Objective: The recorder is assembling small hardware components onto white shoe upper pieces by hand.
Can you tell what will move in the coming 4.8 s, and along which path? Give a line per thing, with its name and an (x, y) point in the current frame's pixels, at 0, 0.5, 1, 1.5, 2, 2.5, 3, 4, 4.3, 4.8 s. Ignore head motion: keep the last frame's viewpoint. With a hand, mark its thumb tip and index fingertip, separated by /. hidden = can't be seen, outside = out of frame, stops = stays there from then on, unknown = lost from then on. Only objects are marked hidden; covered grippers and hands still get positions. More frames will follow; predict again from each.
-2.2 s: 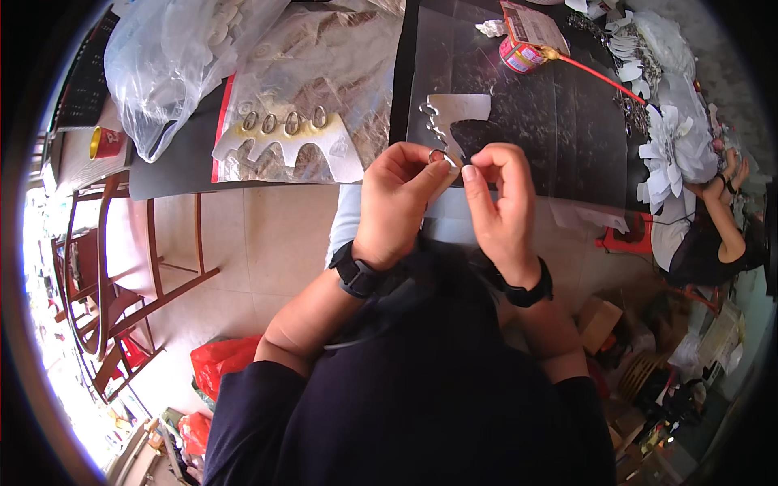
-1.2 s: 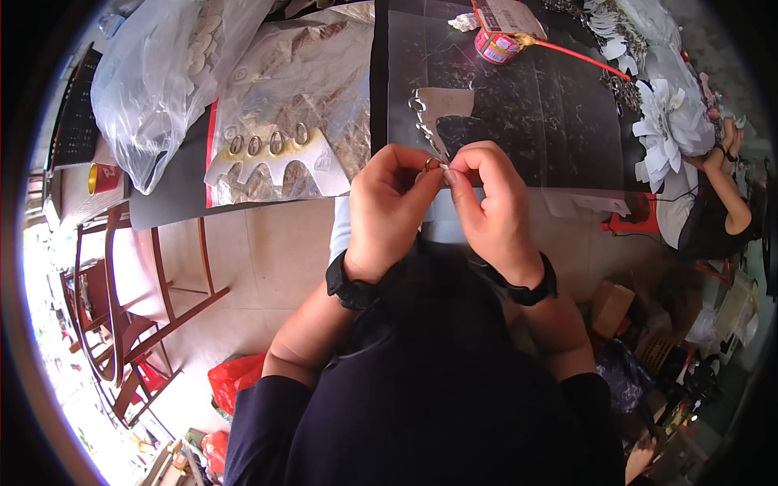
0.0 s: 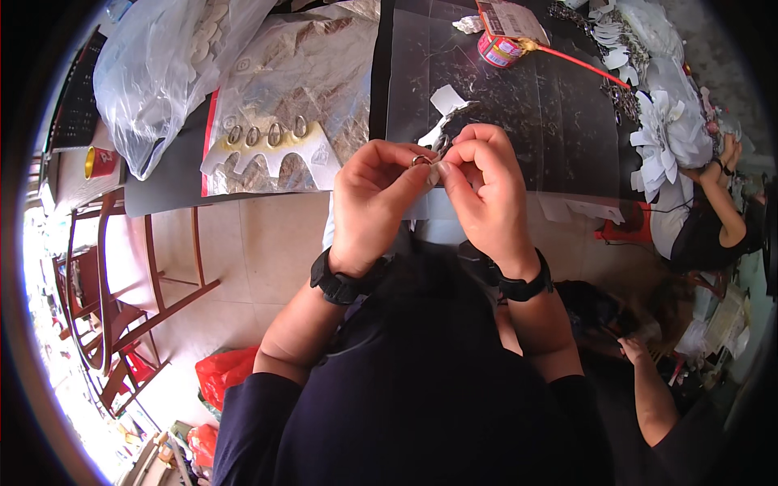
white shoe upper piece: (444, 124) (445, 123) (449, 141) (419, 153) (456, 181) (458, 134) (466, 128) (484, 176) stops
oval metal ring: (421, 160) (425, 164) (425, 163) (436, 142) (456, 141) hidden hidden (496, 159) (495, 161) (490, 157)
left hand: (422, 168)/(419, 161) (425, 172)/(424, 163) (421, 172)/(421, 162) (422, 151)/(419, 147) (435, 157)/(426, 152) (455, 142)/(454, 129) (460, 137)/(461, 126) (465, 151)/(468, 146) (469, 153)/(471, 149) (463, 158)/(464, 153)
right hand: (444, 169)/(451, 164) (446, 168)/(454, 165) (449, 168)/(448, 143) (446, 162)/(448, 158) (468, 151)/(461, 154) (468, 142)/(466, 144) (477, 140)/(476, 144) (501, 176)/(500, 178) (502, 178)/(504, 180) (496, 172)/(499, 174)

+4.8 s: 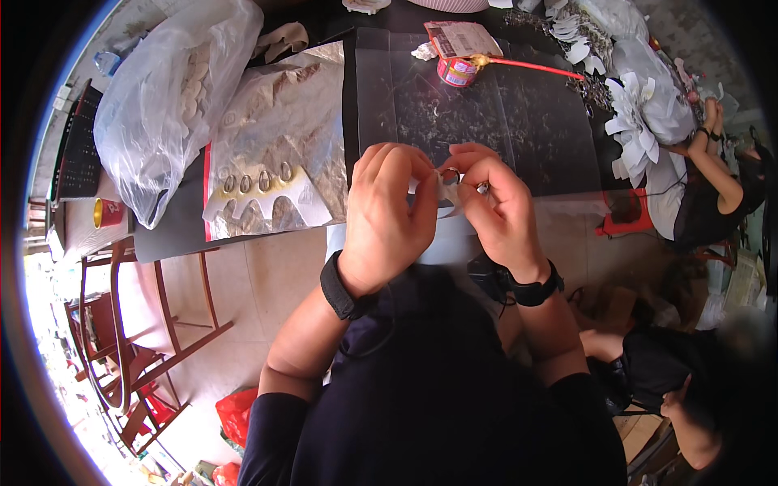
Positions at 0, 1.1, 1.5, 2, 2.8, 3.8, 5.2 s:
white shoe upper piece: (447, 193) (435, 204) (433, 206) (435, 206) (419, 216) (417, 214) (397, 152)
oval metal ring: (450, 176) (440, 184) (440, 185) (437, 183) (428, 188) (423, 187) (391, 180)
left hand: (426, 181)/(423, 177) (420, 193)/(386, 170) (418, 197)/(405, 185) (419, 188)/(424, 181) (413, 190)/(395, 174) (407, 188)/(393, 180) (387, 188)/(372, 192)
right hand: (460, 188)/(462, 190) (452, 193)/(455, 194) (456, 194)/(456, 193) (452, 189)/(454, 190) (444, 198)/(445, 197) (445, 193)/(444, 195) (414, 190)/(417, 183)

